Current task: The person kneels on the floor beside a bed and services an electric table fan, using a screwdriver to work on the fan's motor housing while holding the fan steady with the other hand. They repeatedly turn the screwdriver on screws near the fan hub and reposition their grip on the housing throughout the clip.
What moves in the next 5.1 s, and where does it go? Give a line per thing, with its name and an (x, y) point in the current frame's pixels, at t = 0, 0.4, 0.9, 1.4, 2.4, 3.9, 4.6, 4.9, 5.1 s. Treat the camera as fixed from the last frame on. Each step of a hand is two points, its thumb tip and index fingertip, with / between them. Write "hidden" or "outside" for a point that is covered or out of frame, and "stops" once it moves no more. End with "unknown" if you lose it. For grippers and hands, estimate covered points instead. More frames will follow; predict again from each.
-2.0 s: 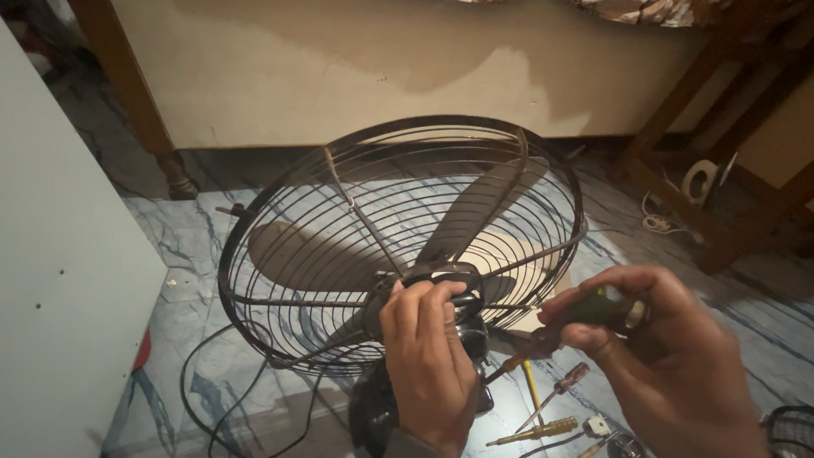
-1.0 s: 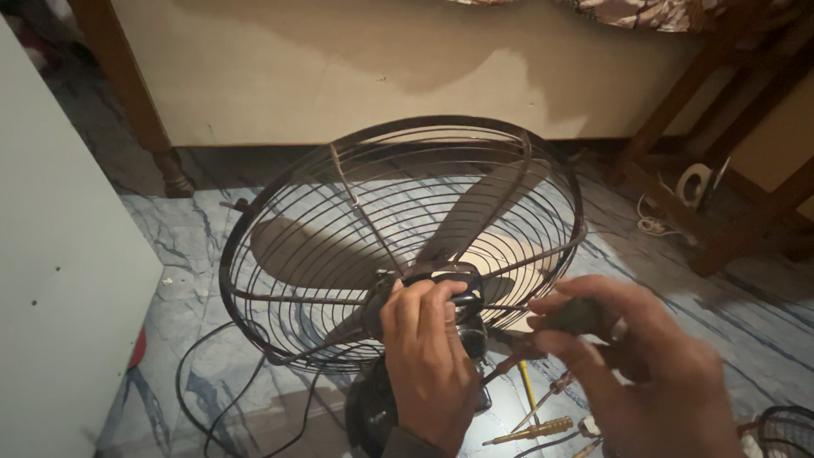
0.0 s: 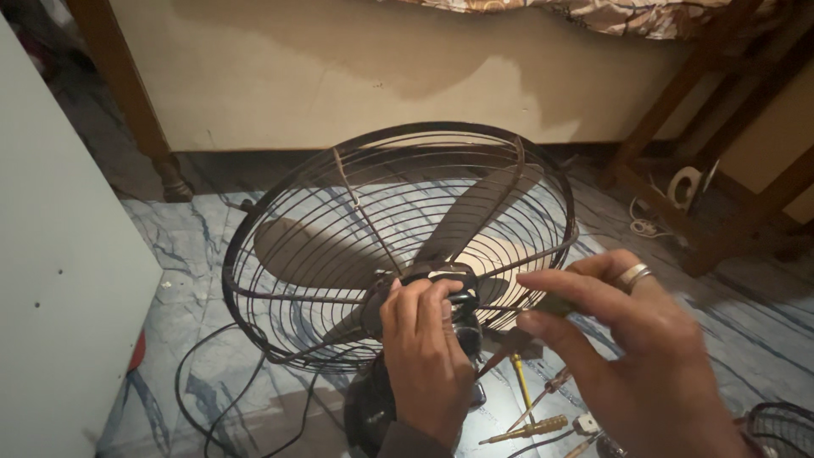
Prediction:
right hand: (533, 330)/(529, 277) (545, 326)/(529, 272) (527, 329)/(518, 276) (532, 326)/(524, 275) (522, 319)/(517, 275) (541, 311)/(532, 265) (519, 328)/(521, 282) (537, 317)/(529, 269) (529, 322)/(527, 276)

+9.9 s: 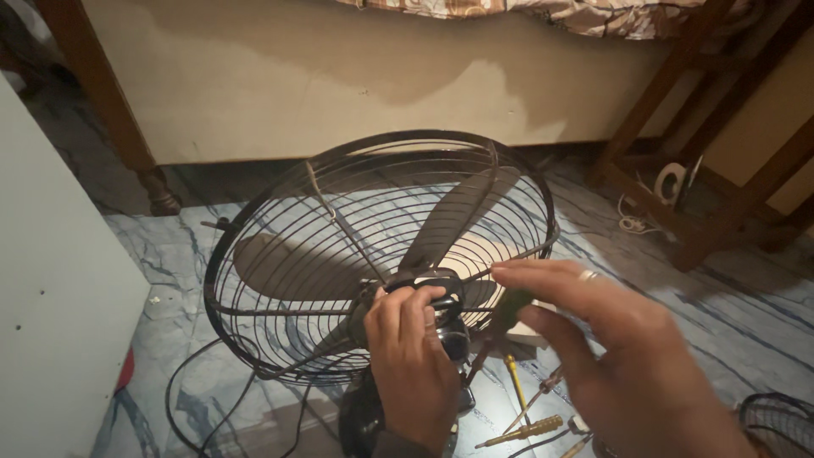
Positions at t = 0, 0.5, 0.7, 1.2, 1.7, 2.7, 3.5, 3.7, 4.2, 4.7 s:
right hand: (516, 331)/(506, 277) (514, 327)/(509, 280) (526, 321)/(521, 272) (532, 308)/(525, 259) (519, 320)/(512, 274) (503, 322)/(493, 278) (501, 321)/(486, 268) (492, 328)/(490, 274) (491, 328)/(495, 277) (507, 320)/(502, 272)

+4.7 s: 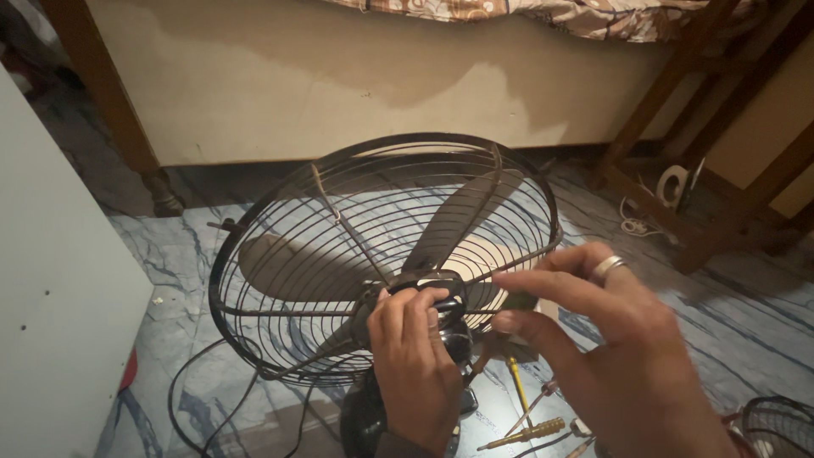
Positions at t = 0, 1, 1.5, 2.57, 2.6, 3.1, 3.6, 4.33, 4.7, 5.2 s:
black electric table fan: (392, 280) (393, 280) (393, 280) (393, 281) (393, 281) (393, 283) (395, 284) (422, 276) (425, 271) (373, 266)
green-handled screwdriver: (501, 329) (492, 333) (548, 285) hidden hidden hidden (533, 354) (531, 372) (545, 409) (534, 401)
left hand: (430, 313)/(441, 292) (432, 312)/(440, 292) (431, 313)/(439, 294) (433, 315)/(441, 290) (433, 314)/(441, 290) (434, 312)/(441, 291) (433, 314)/(440, 292) (430, 308)/(437, 294) (448, 309)/(442, 287) (468, 292)/(443, 273)
right hand: (509, 322)/(505, 274) (491, 340)/(496, 288) (589, 287)/(582, 243) (476, 384)/(483, 388) (475, 383)/(483, 388) (486, 378)/(495, 387) (554, 303)/(539, 309) (578, 371)/(545, 377) (546, 431)/(516, 409) (535, 407)/(527, 399)

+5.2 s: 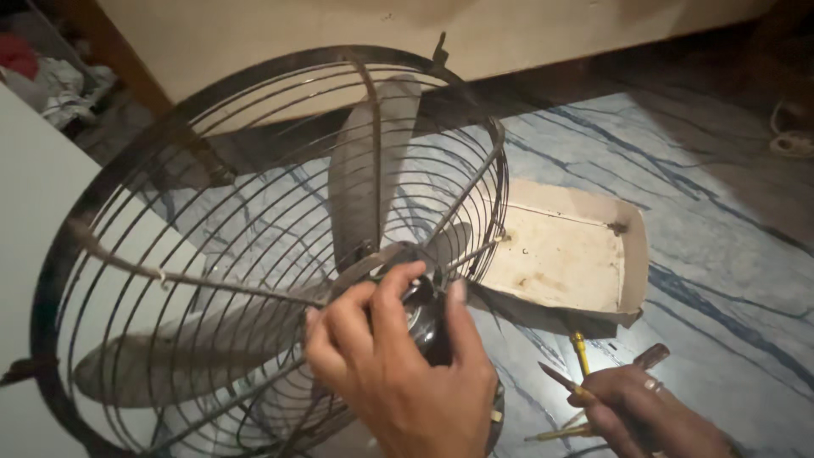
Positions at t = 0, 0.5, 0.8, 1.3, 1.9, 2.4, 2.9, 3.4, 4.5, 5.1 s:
black electric table fan: (312, 270) (387, 240) (407, 243) (416, 244) (407, 248) (405, 248) (402, 248) (396, 249) (386, 249) (383, 250)
green-handled screwdriver: (595, 405) (548, 427) (531, 421) (524, 419) (535, 421) (530, 422) (525, 415) (592, 400) (532, 428) (537, 383)
left hand: (458, 296)/(416, 272) (470, 314)/(431, 305) (410, 316)/(427, 299) (418, 318)/(436, 296) stops
right hand: (595, 414)/(588, 400) (557, 425)/(562, 419) (536, 420)/(544, 419) (529, 417)/(537, 420) (545, 416)/(550, 430) (541, 423)/(544, 433) (538, 422)/(544, 426) (578, 423)/(558, 379) (508, 440)/(491, 421) (531, 378)/(524, 372)

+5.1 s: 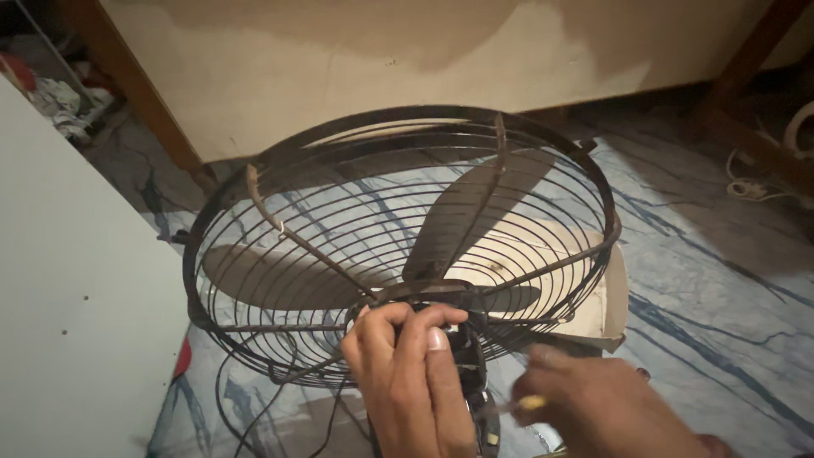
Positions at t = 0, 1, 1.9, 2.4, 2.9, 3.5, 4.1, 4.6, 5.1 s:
black electric table fan: (407, 275) (406, 266) (370, 282) (364, 283) (359, 284) (347, 289) (335, 295) stops
green-handled screwdriver: (537, 403) (695, 428) (670, 414) (653, 409) (648, 412) (614, 431) (582, 419) (551, 426) (541, 427)
left hand: (440, 340)/(456, 316) (424, 337)/(443, 308) (431, 361)/(449, 322) (429, 362)/(445, 324) (428, 362)/(442, 324) (415, 368)/(432, 329) (402, 371)/(422, 332) stops
right hand: (531, 399)/(525, 394) (685, 415)/(692, 379) (682, 416)/(715, 375) (646, 420)/(680, 375) (630, 415)/(673, 383) (608, 447)/(625, 411) (604, 427)/(606, 340) (571, 417)/(600, 335) (582, 425)/(583, 354)

